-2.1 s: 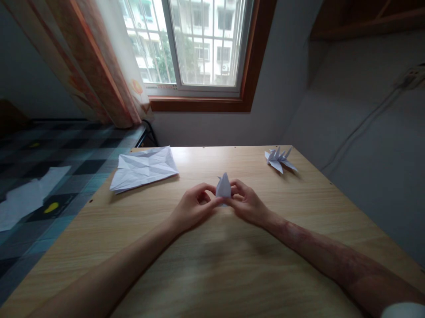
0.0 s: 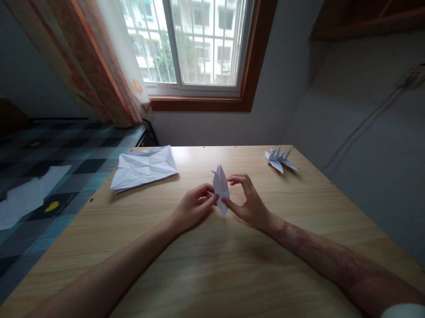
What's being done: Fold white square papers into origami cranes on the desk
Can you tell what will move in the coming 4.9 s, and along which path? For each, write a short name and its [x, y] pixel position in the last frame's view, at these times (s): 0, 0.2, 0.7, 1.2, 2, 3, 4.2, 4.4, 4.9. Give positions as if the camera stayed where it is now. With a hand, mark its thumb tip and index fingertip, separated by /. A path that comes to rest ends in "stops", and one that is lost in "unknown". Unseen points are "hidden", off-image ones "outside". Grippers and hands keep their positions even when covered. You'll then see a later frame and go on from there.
white origami paper crane: [221, 189] [221, 189] [218, 192] [215, 194] [221, 200] [222, 202] [219, 212] [220, 214] [219, 217]
left hand: [222, 197]/[221, 197] [222, 197]/[221, 197] [218, 191]/[218, 197] [214, 186]/[214, 192] [219, 194]/[219, 198] [215, 190]/[213, 199] [222, 200]/[220, 202] [223, 201]/[219, 206] [221, 202]/[221, 206]
right hand: [225, 198]/[227, 183] [225, 198]/[227, 179] [221, 204]/[223, 201] [225, 201]/[220, 194] [220, 204]/[219, 201] [222, 205]/[221, 205] [219, 208]/[222, 216] [219, 207]/[222, 217] [218, 211]/[223, 219]

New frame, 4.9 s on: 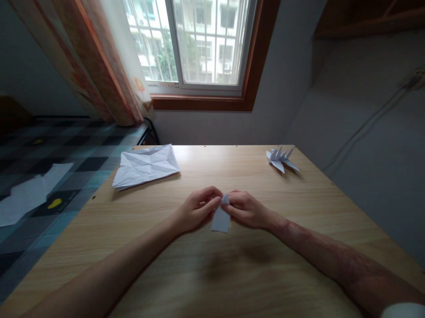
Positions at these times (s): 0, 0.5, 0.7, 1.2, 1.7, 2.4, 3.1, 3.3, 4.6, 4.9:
white origami paper crane: [221, 216] [222, 201] [224, 194] [224, 195] [224, 194] [224, 191] [225, 189] [225, 191] [224, 199] [224, 201]
left hand: [223, 200]/[223, 204] [222, 192]/[218, 193] [225, 199]/[218, 198] [224, 199]/[224, 200] [224, 198]/[222, 201] [224, 205]/[223, 202] [225, 202]/[226, 198] [222, 200]/[224, 199] [222, 198]/[222, 191] [222, 198]/[222, 193]
right hand: [220, 210]/[224, 218] [224, 203]/[225, 211] [227, 195]/[228, 205] [227, 195]/[224, 203] [225, 197]/[227, 201] [224, 200]/[227, 201] [223, 200]/[228, 197] [226, 198]/[227, 196] [225, 200]/[226, 201] [225, 200]/[227, 201]

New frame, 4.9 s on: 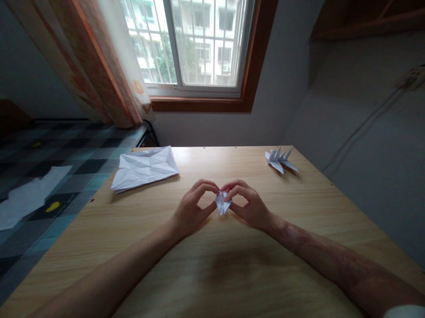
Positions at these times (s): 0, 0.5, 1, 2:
right hand: [224, 202]/[226, 203] [225, 201]/[228, 202] [225, 200]/[228, 192] [224, 199]/[226, 195]

